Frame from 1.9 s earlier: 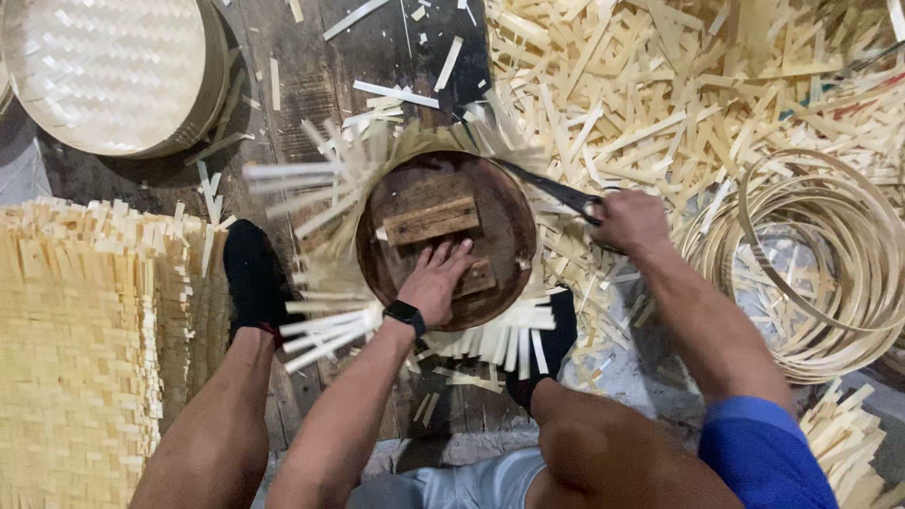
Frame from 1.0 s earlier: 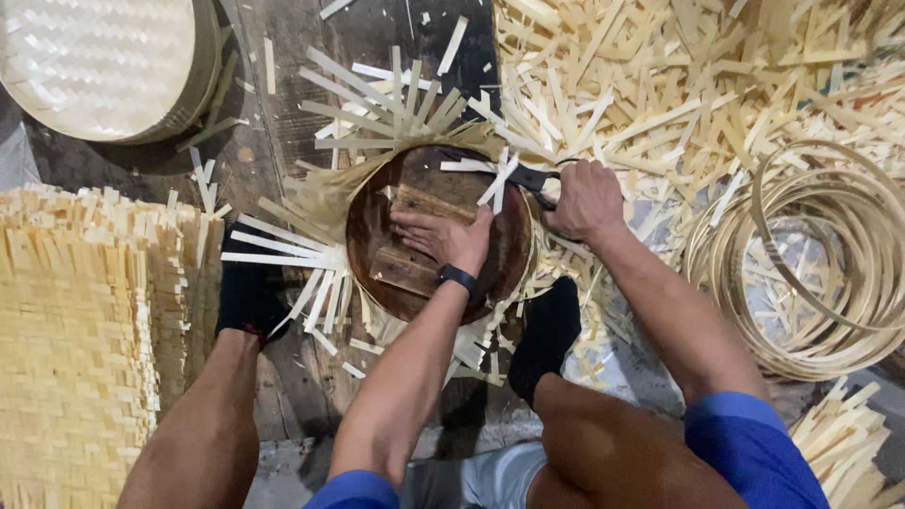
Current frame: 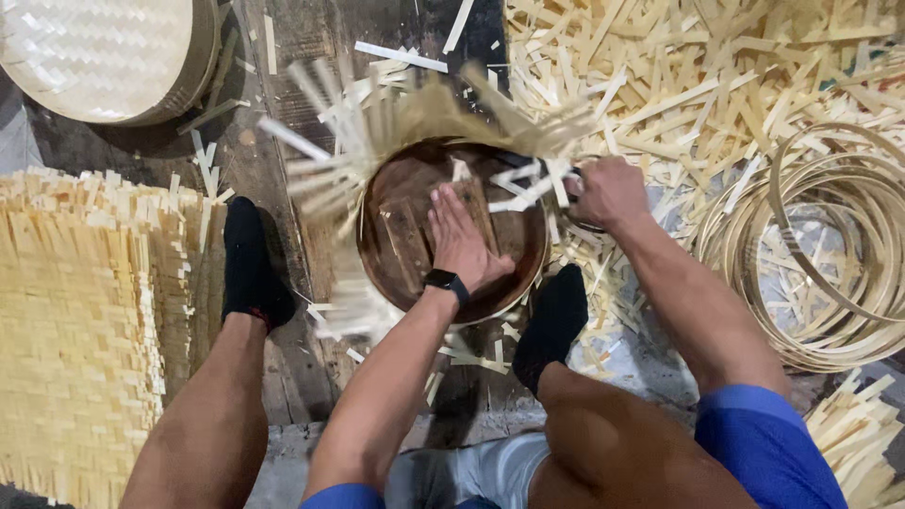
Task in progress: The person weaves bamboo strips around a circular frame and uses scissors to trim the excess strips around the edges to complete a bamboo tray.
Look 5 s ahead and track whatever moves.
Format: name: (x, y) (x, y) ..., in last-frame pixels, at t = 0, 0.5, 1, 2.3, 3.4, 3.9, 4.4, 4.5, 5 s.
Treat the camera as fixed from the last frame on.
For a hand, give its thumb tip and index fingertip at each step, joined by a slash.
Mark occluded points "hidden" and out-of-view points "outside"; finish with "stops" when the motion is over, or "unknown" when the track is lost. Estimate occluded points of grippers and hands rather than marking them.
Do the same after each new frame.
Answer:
black scissors: (554, 174) (577, 186) (547, 169) (589, 186) (580, 188) (545, 179) (539, 174) stops
left hand: (509, 258)/(443, 187) (493, 280)/(462, 191) (461, 267)/(476, 201) (484, 275)/(471, 234) (511, 243)/(443, 187) (509, 274)/(477, 194) (493, 295)/(495, 212) (491, 300)/(502, 219) (465, 297)/(507, 252)
right hand: (576, 190)/(598, 182) (587, 201)/(600, 200) (581, 183)/(595, 181) (605, 205)/(626, 184) (586, 203)/(608, 194) (588, 207)/(605, 196) (582, 213)/(600, 190) (580, 209)/(595, 175) (580, 210)/(610, 192)

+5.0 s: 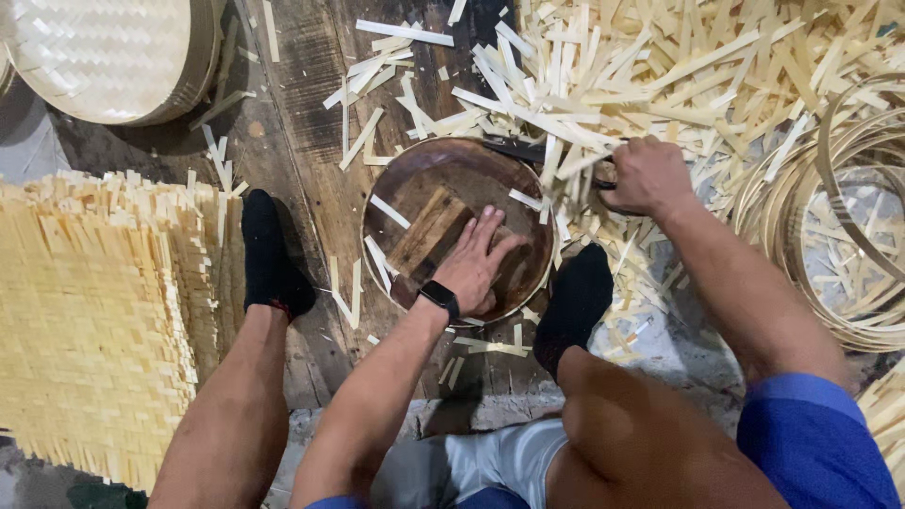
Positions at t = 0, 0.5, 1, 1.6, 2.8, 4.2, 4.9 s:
black scissors: (549, 157) (588, 144) (629, 221) (675, 140) (652, 149) stops
woven bamboo tray: (458, 232) (459, 235) (459, 235) (459, 235) (459, 235) (457, 181) (465, 184)
left hand: (478, 284)/(519, 238) (474, 288)/(517, 253) (478, 282)/(515, 253) (491, 293)/(517, 243) (438, 134)/(428, 138) (412, 250)/(413, 251) (409, 243)/(399, 246)
right hand: (597, 190)/(629, 169) (617, 181)/(639, 173) (653, 229)/(671, 236) (663, 178)/(685, 195) (544, 221)/(553, 221) (563, 200)/(565, 194) (485, 252)/(492, 200)

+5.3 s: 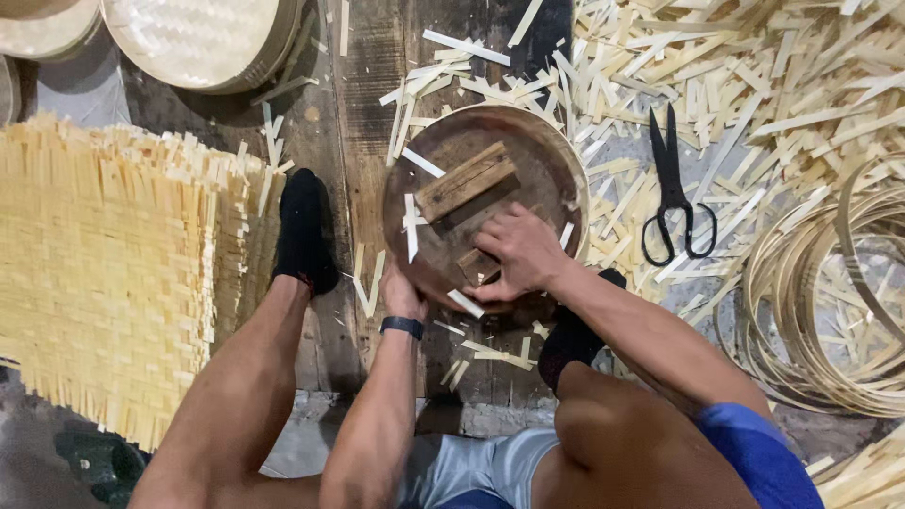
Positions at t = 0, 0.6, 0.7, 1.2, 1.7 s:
round dark wooden mold: (484, 208) (563, 208) (534, 195) (583, 220) (583, 220)
woven bamboo tray: (491, 202) (299, 106) (315, 109) (472, 191) (471, 171)
left hand: (390, 251)/(404, 249) (159, 109)/(151, 83) (166, 98)/(168, 80) (359, 146)/(368, 152) (534, 270)/(543, 231)
right hand: (475, 290)/(486, 244) (602, 188)/(569, 188) (593, 187)/(559, 188) (616, 249)/(611, 240) (586, 272)/(589, 265)

